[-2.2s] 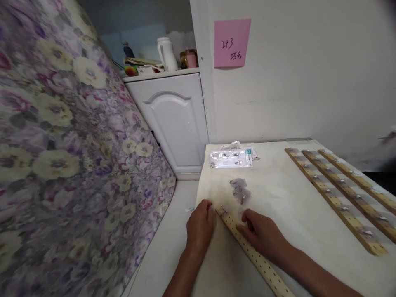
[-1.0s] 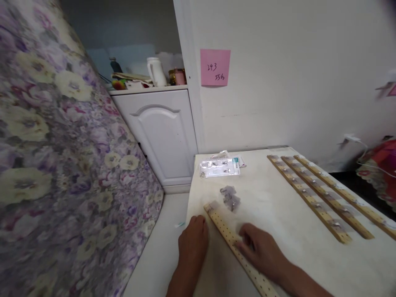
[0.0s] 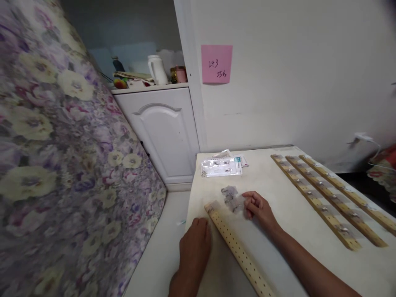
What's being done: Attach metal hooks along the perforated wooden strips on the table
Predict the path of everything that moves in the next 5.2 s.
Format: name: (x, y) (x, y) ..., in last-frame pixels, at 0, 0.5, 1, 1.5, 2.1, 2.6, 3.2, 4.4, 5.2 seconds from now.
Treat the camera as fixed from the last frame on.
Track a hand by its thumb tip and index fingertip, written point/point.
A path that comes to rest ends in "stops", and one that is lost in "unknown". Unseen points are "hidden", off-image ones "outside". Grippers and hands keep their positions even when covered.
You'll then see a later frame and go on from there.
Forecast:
perforated wooden strip: (236, 249) (236, 249) (234, 250) (233, 251) (232, 252) (231, 252) (230, 253) (233, 258) (233, 258)
metal hook with clear pad: (241, 205) (223, 220) (222, 220) (222, 221) stops
left hand: (207, 226)/(209, 229) (209, 236)/(214, 229) (210, 242)/(215, 225) (211, 240)/(216, 225) (208, 246)/(216, 225) (210, 245)/(217, 226) (210, 245)/(217, 227) (210, 246)/(215, 227) (209, 249)/(216, 231)
right hand: (245, 203)/(244, 198) (230, 220)/(227, 215) (229, 220)/(227, 216) (229, 220)/(227, 215) (229, 220)/(227, 215) (229, 220)/(227, 216) (227, 222)/(226, 216) (241, 211)/(239, 210) (245, 206)/(246, 207)

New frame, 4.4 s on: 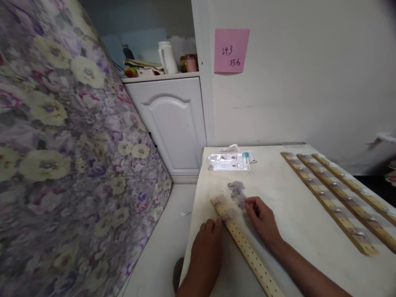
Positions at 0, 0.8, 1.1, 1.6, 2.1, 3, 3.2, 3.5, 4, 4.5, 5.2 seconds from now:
perforated wooden strip: (243, 247) (243, 247) (243, 247) (243, 247) (243, 247) (250, 257) (251, 257) (251, 257) stops
metal hook with clear pad: (243, 204) (246, 199) (248, 199) (243, 228) (244, 234) (245, 236) (245, 236) (244, 236) (244, 237) (243, 234) (244, 233)
left hand: (215, 237)/(220, 219) (215, 240)/(222, 224) (216, 242)/(223, 227) (223, 254)/(232, 246) (227, 257)/(234, 243) (228, 257)/(236, 240) (228, 259)/(236, 241) (226, 259)/(236, 241) (226, 258)/(235, 240) (225, 257)/(236, 240) (227, 254)/(236, 240)
right hand: (248, 205)/(246, 204) (252, 201)/(253, 202) (255, 200)/(252, 194) (250, 227)/(247, 219) (250, 235)/(246, 225) (250, 234)/(247, 226) (250, 234)/(247, 225) (250, 234)/(247, 226) (250, 232)/(246, 225) (248, 233)/(246, 226) (247, 233)/(245, 226)

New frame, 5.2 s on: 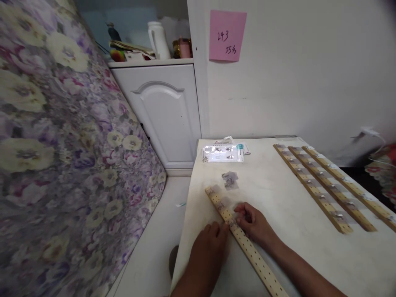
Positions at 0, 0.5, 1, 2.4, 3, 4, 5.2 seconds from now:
perforated wooden strip: (243, 242) (245, 243) (242, 242) (229, 223) (229, 223) (229, 223) (235, 229)
metal hook with clear pad: (235, 219) (219, 196) stops
metal hook with clear pad: hidden hidden hidden (232, 183) (248, 184) (255, 209) (237, 208)
metal hook with clear pad: hidden hidden hidden hidden (243, 187) (253, 194) (253, 194)
left hand: (219, 239)/(227, 226) (216, 242)/(225, 228) (214, 239)/(219, 238) (214, 235)/(219, 233) (215, 231)/(222, 228) (218, 230)/(224, 226) (229, 220)/(230, 212)
right hand: (238, 219)/(236, 213) (254, 235)/(252, 230) (261, 275)/(260, 266) (233, 184)/(232, 180) (251, 186)/(252, 192) (257, 205)/(256, 215) (243, 213)/(246, 218)

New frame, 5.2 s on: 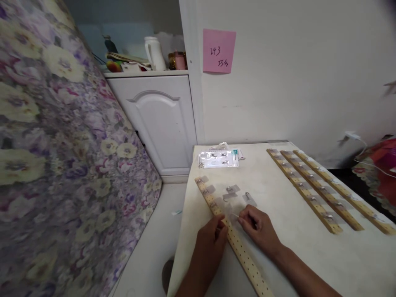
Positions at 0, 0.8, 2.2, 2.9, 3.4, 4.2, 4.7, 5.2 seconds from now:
metal hook with clear pad: (234, 214) (232, 224) (231, 225) (225, 224) stops
left hand: (226, 227)/(227, 219) (228, 226)/(226, 241) (227, 235)/(231, 246) (218, 250)/(224, 237) (215, 258)/(224, 232) stops
right hand: (240, 219)/(242, 224) (238, 230)/(242, 236) (235, 218)/(235, 221) (233, 219)/(229, 215) (234, 217)/(227, 212) stops

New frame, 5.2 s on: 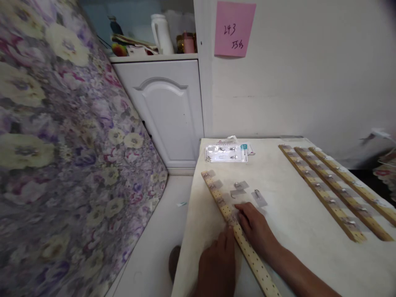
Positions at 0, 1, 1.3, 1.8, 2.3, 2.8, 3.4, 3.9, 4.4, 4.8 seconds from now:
perforated wooden strip: (238, 233) (239, 234) (239, 235) (240, 234) (241, 236) (240, 237) (241, 238) (241, 239) (248, 245) (248, 245)
left hand: (222, 253)/(231, 229) (224, 249)/(232, 230) (223, 248)/(231, 229) (225, 249)/(232, 230) (223, 249)/(233, 230) (223, 252)/(232, 230) (223, 251)/(231, 230) (227, 249)/(233, 231) (225, 255)/(232, 253) (227, 256)/(233, 253)
right hand: (242, 213)/(234, 208) (239, 215)/(235, 209) (242, 214)/(237, 205) (263, 206)/(259, 205) (243, 221)/(234, 212) (243, 221)/(231, 213) (244, 224)/(231, 215) (265, 210)/(258, 206) (264, 220)/(254, 205) (262, 220)/(258, 202)

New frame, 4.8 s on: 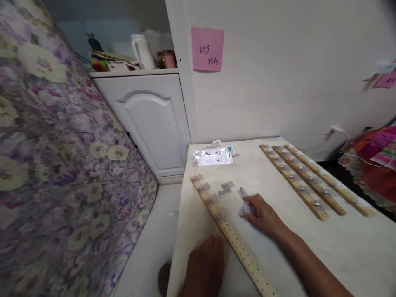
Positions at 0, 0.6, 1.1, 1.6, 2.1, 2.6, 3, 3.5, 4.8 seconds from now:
perforated wooden strip: (229, 233) (229, 233) (229, 233) (232, 240) (232, 241) (232, 242) (232, 242) (235, 247) (232, 245)
metal hook with clear pad: (245, 211) (247, 211) (233, 227) (233, 231) stops
left hand: (217, 252)/(223, 250) (216, 252)/(222, 254) (217, 255)/(224, 243) (219, 257)/(228, 238) (220, 257)/(228, 237) (222, 256)/(230, 239) stops
right hand: (248, 215)/(243, 200) (252, 209)/(254, 212) (232, 224)/(233, 226) (234, 225)/(234, 228) (234, 225)/(235, 229) stops

